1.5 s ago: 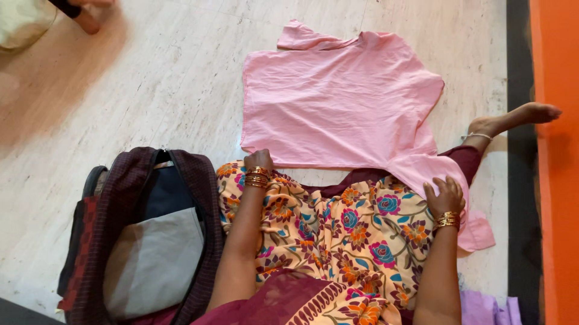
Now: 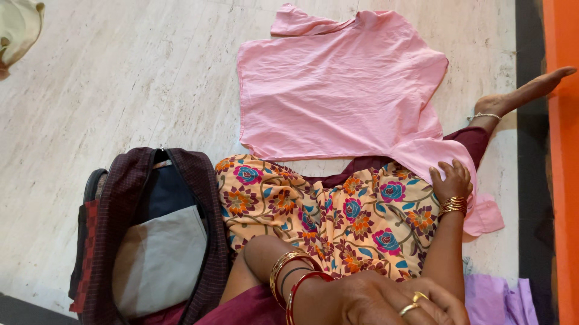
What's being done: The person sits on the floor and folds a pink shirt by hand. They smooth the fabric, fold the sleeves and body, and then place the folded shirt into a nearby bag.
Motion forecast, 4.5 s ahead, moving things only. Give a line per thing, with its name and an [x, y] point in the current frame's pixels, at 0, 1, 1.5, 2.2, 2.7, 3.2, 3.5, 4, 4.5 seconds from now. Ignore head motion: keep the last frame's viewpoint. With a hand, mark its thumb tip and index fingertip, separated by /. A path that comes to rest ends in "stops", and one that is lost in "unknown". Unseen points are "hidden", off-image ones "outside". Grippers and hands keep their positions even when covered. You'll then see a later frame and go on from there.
left hand: outside [419, 293]/[450, 317] [396, 162]/[444, 178] [337, 190]/[333, 166] [352, 214]/[344, 201] [340, 204]/[332, 204] [338, 208]/[332, 211] [336, 209]/[328, 202] [316, 191]/[304, 176]
right hand: [430, 169]/[440, 163] [432, 169]/[440, 163] [430, 166]/[438, 162] [430, 166]/[439, 161] [398, 171]/[401, 166] [339, 197]/[340, 199] [337, 202]/[340, 205] [334, 192]/[336, 192] [330, 189]/[330, 189]

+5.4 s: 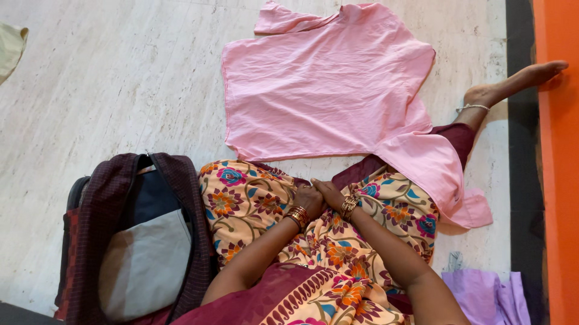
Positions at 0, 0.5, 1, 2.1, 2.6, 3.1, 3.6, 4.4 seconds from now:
pink long-sleeved shirt: [327, 92] [327, 92] [327, 92] [327, 92] [327, 92] [327, 92] [314, 37] [326, 48]
left hand: [329, 199]/[319, 199] [329, 201]/[323, 199] [323, 205]/[324, 204] [319, 202]/[335, 185] [323, 189]/[327, 177] [273, 124]/[258, 112] [284, 125]/[265, 109] [278, 121]/[259, 105]
right hand: [313, 179]/[310, 193] [314, 181]/[313, 193] [314, 184]/[312, 188] [442, 207]/[451, 203] [448, 210]/[455, 198] [406, 108]/[407, 101] [378, 62]/[387, 45] [383, 159]/[386, 135]

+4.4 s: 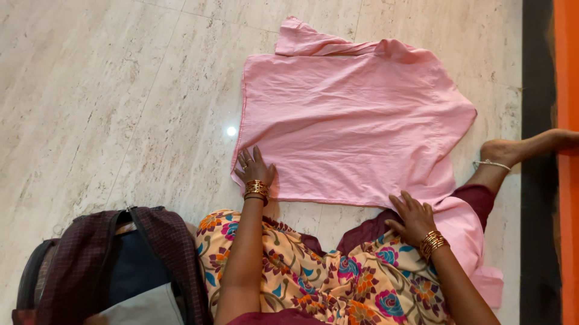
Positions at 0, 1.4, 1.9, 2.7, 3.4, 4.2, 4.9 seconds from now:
pink long-sleeved shirt: [353, 128] [346, 130] [333, 115] [327, 127] [360, 118] [367, 111] [364, 117]
left hand: [273, 166]/[254, 146] [233, 163]/[234, 162] [231, 112]/[220, 96] [210, 159]/[191, 143] [272, 152]/[261, 139] [276, 139]/[273, 136] [246, 126]/[250, 127]
right hand: [388, 220]/[393, 194] [440, 178]/[438, 171] [412, 109]/[414, 97] [399, 149]/[399, 140] [467, 191]/[478, 184] [393, 116]/[391, 114] [397, 148]/[394, 142]

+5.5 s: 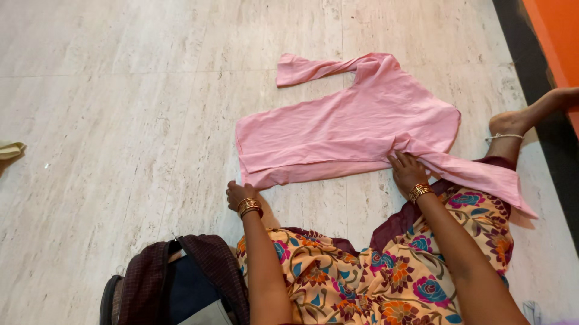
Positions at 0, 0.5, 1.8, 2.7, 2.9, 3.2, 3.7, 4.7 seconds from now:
pink long-sleeved shirt: [355, 134] [354, 130] [344, 133] [353, 128] [352, 128] [363, 130] [379, 137] [346, 146]
left hand: [248, 183]/[235, 185] [260, 181]/[258, 178] [239, 193]/[236, 188] [232, 188]/[217, 187] [235, 183]/[225, 178] [253, 183]/[248, 179] [309, 191]/[297, 175] [213, 214]/[218, 205]
right hand: [391, 170]/[387, 153] [391, 169]/[386, 151] [392, 172]/[386, 154] [439, 176]/[439, 167] [523, 187]/[524, 178] [521, 207]/[530, 198] [436, 159]/[433, 151] [365, 206]/[362, 200]

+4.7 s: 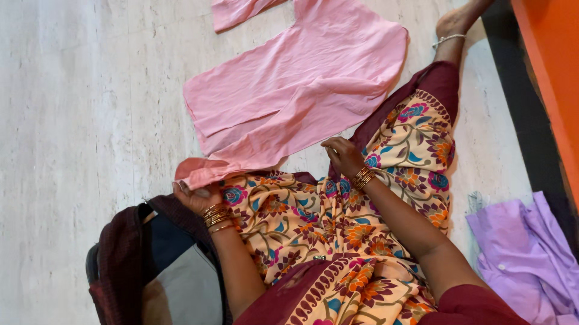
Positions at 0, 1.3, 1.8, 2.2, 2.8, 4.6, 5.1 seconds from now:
pink long-sleeved shirt: [299, 90] [282, 88] [281, 84] [278, 89] [291, 81] [304, 115] [313, 115]
left hand: [173, 184]/[179, 174] [181, 139]/[173, 124] [201, 146]/[175, 141] [180, 146]/[163, 140] [239, 117]/[217, 112] [178, 130]/[180, 127] [193, 158]/[199, 157]
right hand: [327, 150]/[324, 145] [348, 79]/[350, 78] [327, 96]/[331, 87] [356, 109]/[355, 106] [295, 112]/[296, 90] unknown

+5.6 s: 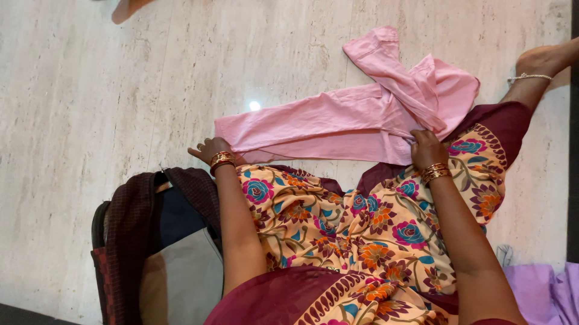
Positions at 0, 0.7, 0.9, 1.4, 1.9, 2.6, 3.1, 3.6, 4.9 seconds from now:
pink long-sleeved shirt: [362, 122] [366, 127] [366, 125] [368, 117] [373, 119] [380, 123] [375, 119] [387, 116] [358, 115]
left hand: [221, 144]/[222, 144] [262, 135]/[260, 133] [264, 136]/[263, 134] [309, 148]/[315, 148] [305, 186]/[309, 183] [391, 237]/[380, 205] [329, 231]/[319, 218] [322, 205]/[318, 199] [229, 120]/[223, 122]
right hand: [416, 142]/[413, 132] [357, 85]/[365, 73] [366, 72]/[376, 59] [325, 197]/[327, 175] [404, 128]/[402, 125] [436, 128]/[451, 115] [431, 123]/[433, 116] [441, 121]/[441, 116] [402, 113]/[403, 108]

